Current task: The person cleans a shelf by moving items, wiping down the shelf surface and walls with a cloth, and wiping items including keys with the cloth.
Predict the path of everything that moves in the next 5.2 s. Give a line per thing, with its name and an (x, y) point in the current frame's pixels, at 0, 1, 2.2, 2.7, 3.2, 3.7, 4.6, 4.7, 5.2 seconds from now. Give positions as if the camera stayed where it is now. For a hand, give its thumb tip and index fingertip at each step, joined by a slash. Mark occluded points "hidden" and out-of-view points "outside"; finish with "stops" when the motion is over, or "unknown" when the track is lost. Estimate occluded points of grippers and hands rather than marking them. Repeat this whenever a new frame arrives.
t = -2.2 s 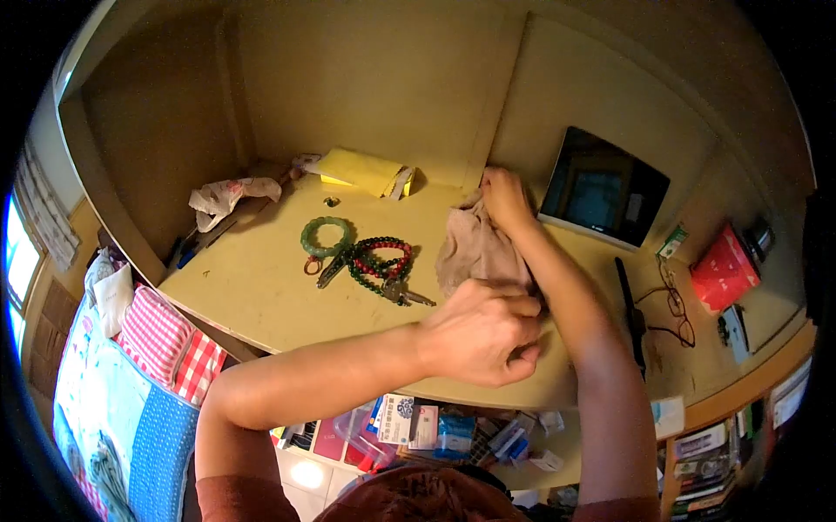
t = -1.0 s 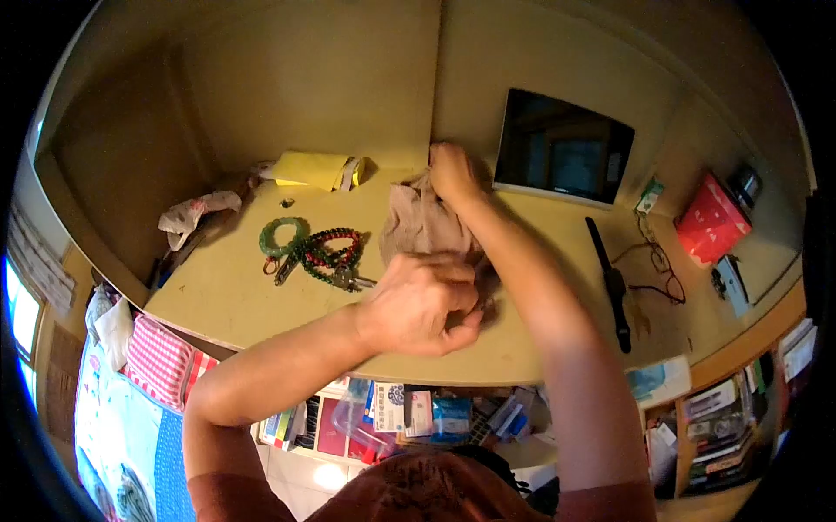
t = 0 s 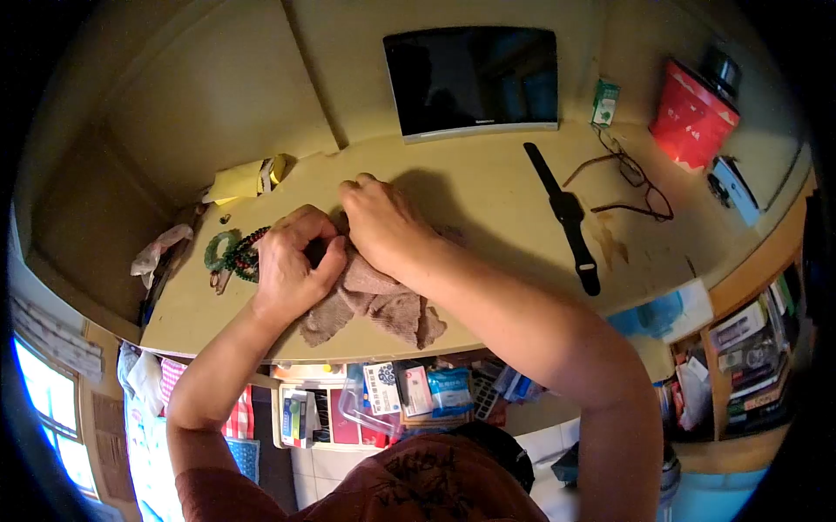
pinkish-beige cleaning cloth: (376, 295) (341, 260) (362, 154) (329, 183) (359, 188) (363, 189) (351, 193) (356, 189) (346, 194)
left hand: (339, 246)/(330, 240) (266, 209)/(265, 187) (315, 249)/(319, 248) (325, 251)/(327, 246) (324, 249)/(332, 245) (324, 250)/(331, 248) (327, 250)/(333, 246) (328, 249)/(333, 245) (330, 256)/(334, 248)
right hand: (356, 211)/(350, 200) (338, 256)/(340, 225) (342, 137)/(343, 118) (323, 164)/(311, 165) (344, 156)/(340, 153) (340, 157)/(339, 154) (334, 158)/(329, 156) (341, 157)/(337, 155) (330, 164)/(328, 158)

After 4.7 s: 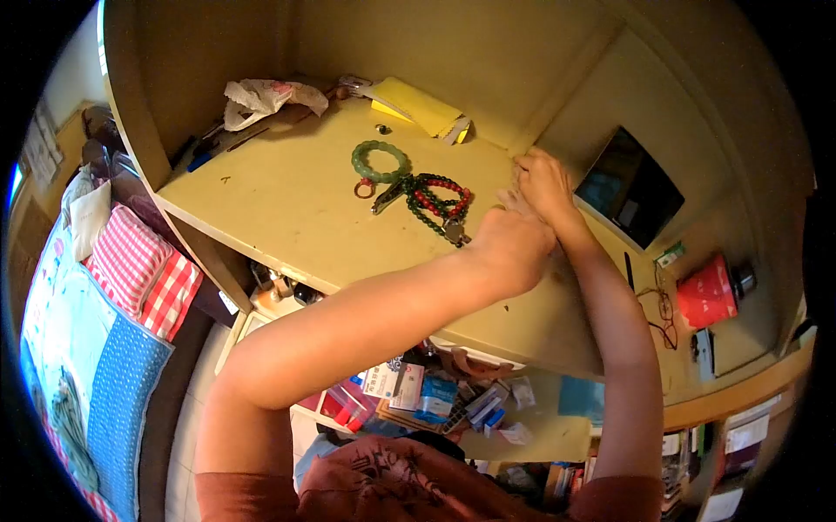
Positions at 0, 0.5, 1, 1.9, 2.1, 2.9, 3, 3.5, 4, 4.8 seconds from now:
pinkish-beige cleaning cloth: (515, 202) (510, 201) (512, 200) (511, 194) (511, 198) (518, 228) (516, 228) (531, 233) (534, 268) (525, 286)
left hand: (531, 254)/(522, 249) (529, 261)/(524, 253) (531, 256)/(523, 250) (533, 256)/(523, 246) (532, 258)/(524, 251) (532, 343)/(533, 347) (524, 354)/(524, 357) (394, 348)/(407, 360) (368, 421)/(382, 424) (554, 375)/(575, 302)
right hand: (526, 171)/(516, 162) (519, 170)/(514, 161) (528, 168)/(527, 164) (525, 168)/(524, 166) (513, 163)/(516, 159) (520, 234)/(517, 209) (521, 235)/(513, 217) (529, 195)/(522, 173) (526, 229)/(523, 206) (529, 263)/(528, 239)

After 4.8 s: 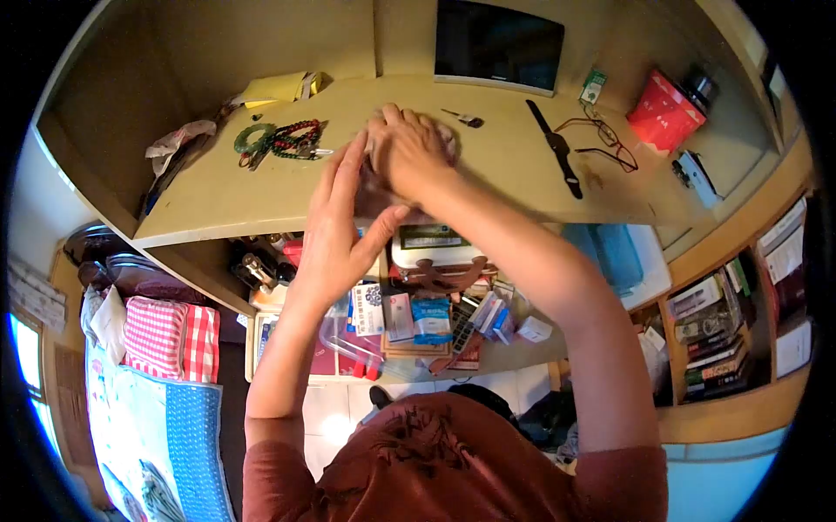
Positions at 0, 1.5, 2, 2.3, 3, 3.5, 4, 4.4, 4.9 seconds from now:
pinkish-beige cleaning cloth: (392, 163) (206, 259) (157, 260) (183, 260) (177, 257) (151, 264) (246, 249) (373, 227) (517, 222)
left hand: (399, 210)/(366, 137) (260, 329)/(247, 294) (225, 341)/(211, 311) (220, 333)/(202, 305) (206, 318)/(193, 295) (225, 316)/(219, 297) (244, 294)/(236, 268) (339, 246)/(346, 204) (447, 225)/(471, 192)
right hand: (376, 142)/(375, 126) (189, 233)/(182, 231) (143, 241)/(137, 235) (174, 238)/(164, 228) (168, 237)/(163, 227) (135, 237)/(132, 234) (254, 230)/(232, 214) (386, 220)/(377, 210) (527, 224)/(526, 219)

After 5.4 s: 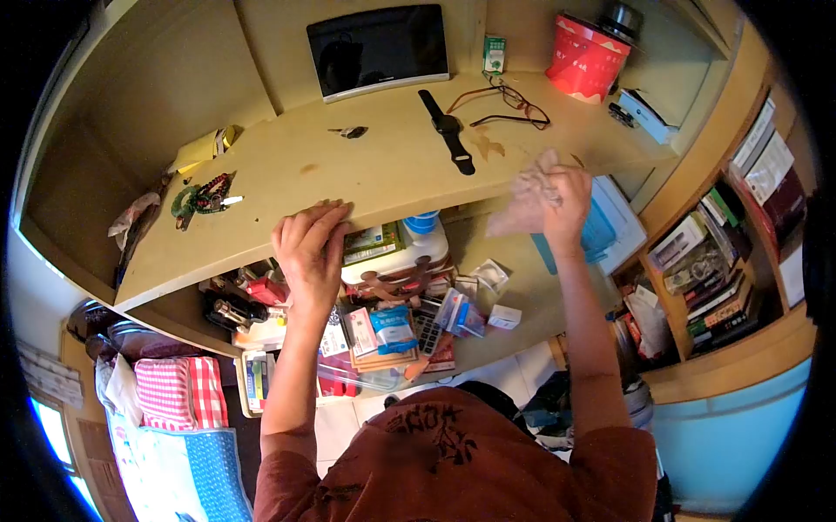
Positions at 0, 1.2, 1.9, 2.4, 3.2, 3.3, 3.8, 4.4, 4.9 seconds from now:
pinkish-beige cleaning cloth: (530, 198) (568, 199) (557, 189) (648, 172) (624, 175) (584, 175) (440, 238) (351, 199) (325, 194)
left hand: (342, 230)/(344, 208) (467, 191)/(467, 167) (465, 190)/(470, 171) (464, 189)/(470, 169) (479, 192)/(471, 172) (481, 191)/(471, 174) (456, 186)/(459, 172) (307, 169)/(292, 133) (291, 190)/(282, 159)
right hand: (536, 186)/(544, 179) (577, 198)/(592, 184) (563, 206)/(577, 180) (653, 175)/(662, 165) (624, 180)/(639, 168) (579, 186)/(601, 171) (446, 258)/(446, 234) (355, 209)/(334, 122) (474, 368)/(471, 358)

